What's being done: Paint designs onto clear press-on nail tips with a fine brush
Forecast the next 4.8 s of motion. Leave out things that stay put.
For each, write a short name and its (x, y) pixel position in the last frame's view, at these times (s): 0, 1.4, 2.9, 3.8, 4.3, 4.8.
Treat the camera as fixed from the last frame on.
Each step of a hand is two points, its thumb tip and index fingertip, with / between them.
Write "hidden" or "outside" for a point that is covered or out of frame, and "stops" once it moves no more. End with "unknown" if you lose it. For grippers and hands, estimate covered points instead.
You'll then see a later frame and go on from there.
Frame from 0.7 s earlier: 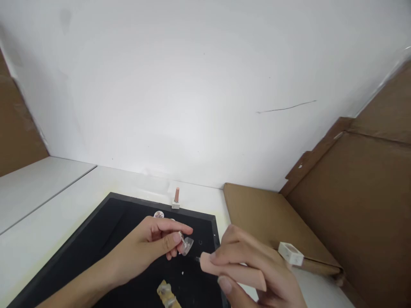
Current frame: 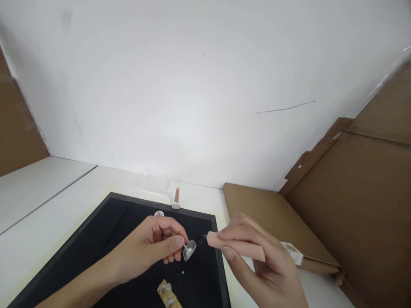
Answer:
pink-handled nail polish brush: (234, 246) (232, 265) (239, 250) (227, 265) (226, 264) (228, 276)
right hand: (224, 245)/(216, 243) (220, 255)/(214, 257) (227, 249)/(220, 244) (215, 260)/(208, 256) (214, 259)/(209, 258) (213, 271)/(209, 272)

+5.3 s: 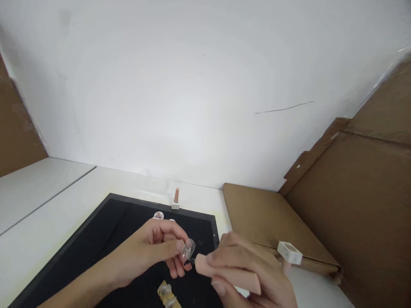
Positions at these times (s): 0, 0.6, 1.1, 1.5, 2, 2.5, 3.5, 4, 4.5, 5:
clear nail tip on a small holder: (187, 250) (189, 250) (188, 246) (183, 236) (184, 230) (184, 228) (186, 233) stops
pink-handled nail polish brush: (225, 273) (227, 253) (224, 248) (221, 241) (216, 252) (220, 246) (216, 251) (223, 258) (220, 263) (216, 252)
left hand: (192, 240)/(190, 251) (191, 243)/(189, 253) (189, 239)/(187, 250) (188, 231)/(185, 234) (186, 226)/(183, 229) (184, 224)/(181, 230) (185, 232)/(181, 233) stops
right hand: (213, 267)/(209, 265) (215, 245)/(212, 249) (212, 243)/(209, 243) (213, 242)/(205, 238) (214, 252)/(199, 249) (216, 248)/(201, 239) (213, 253)/(201, 245) (214, 251)/(203, 252) (215, 253)/(207, 262) (214, 251)/(200, 248)

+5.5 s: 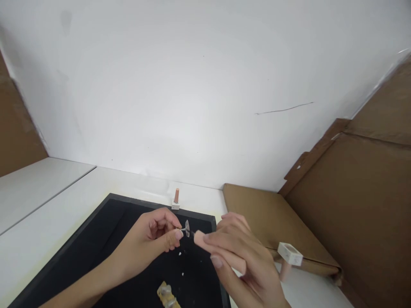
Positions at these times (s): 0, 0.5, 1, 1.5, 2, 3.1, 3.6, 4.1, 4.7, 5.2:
pink-handled nail polish brush: (218, 251) (218, 261) (215, 246) (216, 258) (215, 251) (222, 263) (214, 259) (222, 265) (220, 266) (220, 258)
left hand: (185, 230)/(179, 232) (184, 229)/(180, 232) (184, 231)/(180, 232) (185, 226)/(180, 228) (184, 221)/(181, 227) stops
right hand: (214, 248)/(202, 242) (216, 250)/(204, 259) (213, 247)/(198, 238) (214, 248)/(203, 257) (213, 252)/(197, 245) (219, 253)/(202, 257) (214, 259)/(198, 258) (219, 254)/(203, 260) (215, 254)/(199, 261) (217, 252)/(198, 246)

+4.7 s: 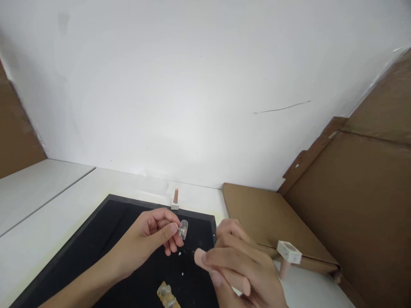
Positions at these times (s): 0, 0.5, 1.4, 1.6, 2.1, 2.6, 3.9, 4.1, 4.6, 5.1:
pink-handled nail polish brush: (220, 269) (220, 261) (214, 270) (219, 261) (212, 274) (218, 272) (209, 266) (215, 267) (215, 272) (212, 232)
left hand: (184, 221)/(181, 230) (184, 222)/(182, 228) (186, 223)/(183, 228) (185, 224)/(182, 230) (186, 226)/(182, 230) (185, 227)/(181, 232) stops
right hand: (215, 257)/(199, 265) (217, 255)/(198, 249) (212, 262)/(196, 263) (214, 257)/(196, 248) (211, 265)/(194, 264) (214, 260)/(195, 254) (208, 261)/(193, 262) (214, 263)/(199, 264) (214, 264)/(195, 263) (198, 248)/(193, 232)

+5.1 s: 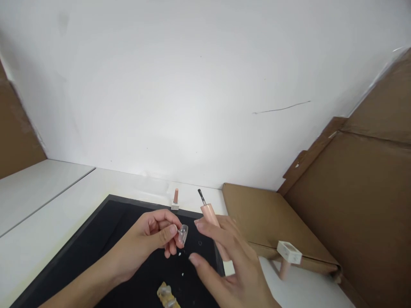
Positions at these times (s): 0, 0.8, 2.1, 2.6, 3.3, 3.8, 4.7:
clear nail tip on a small holder: (183, 234) (186, 237) (186, 242) stops
pink-handled nail polish brush: (214, 228) (205, 231) (206, 233) (205, 231) (207, 231) (203, 229) (201, 227)
left hand: (184, 224)/(183, 231) (186, 229)/(185, 236) (186, 232)/(184, 239) (187, 233)/(185, 243) (186, 232)/(184, 240) (187, 232)/(184, 241) (186, 235)/(184, 241)
right hand: (200, 244)/(195, 228) (196, 239)/(187, 240) (195, 241)/(193, 248) (193, 244)/(195, 251) (196, 245)/(202, 252) (191, 243)/(196, 251) (190, 243)/(198, 245)

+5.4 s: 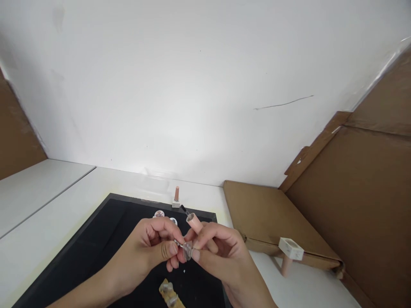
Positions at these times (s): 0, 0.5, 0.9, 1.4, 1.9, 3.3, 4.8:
clear nail tip on a small holder: (187, 250) (180, 230) (182, 231) (184, 232) (183, 228) (179, 231) (183, 237)
pink-handled nail polish brush: (200, 230) (223, 223) (226, 253) (224, 253) (216, 269) (220, 256) (230, 237)
left hand: (185, 242)/(184, 248) (181, 224)/(181, 226) (183, 224)/(186, 226) (184, 226)/(184, 231) (184, 221)/(182, 228) (184, 221)/(182, 227) (188, 228)/(184, 241)
right hand: (189, 248)/(197, 252) (212, 225)/(207, 224) (219, 252)/(213, 247) (222, 250)/(207, 246) (217, 256)/(205, 265) (217, 255)/(204, 254) (224, 233)/(221, 234)

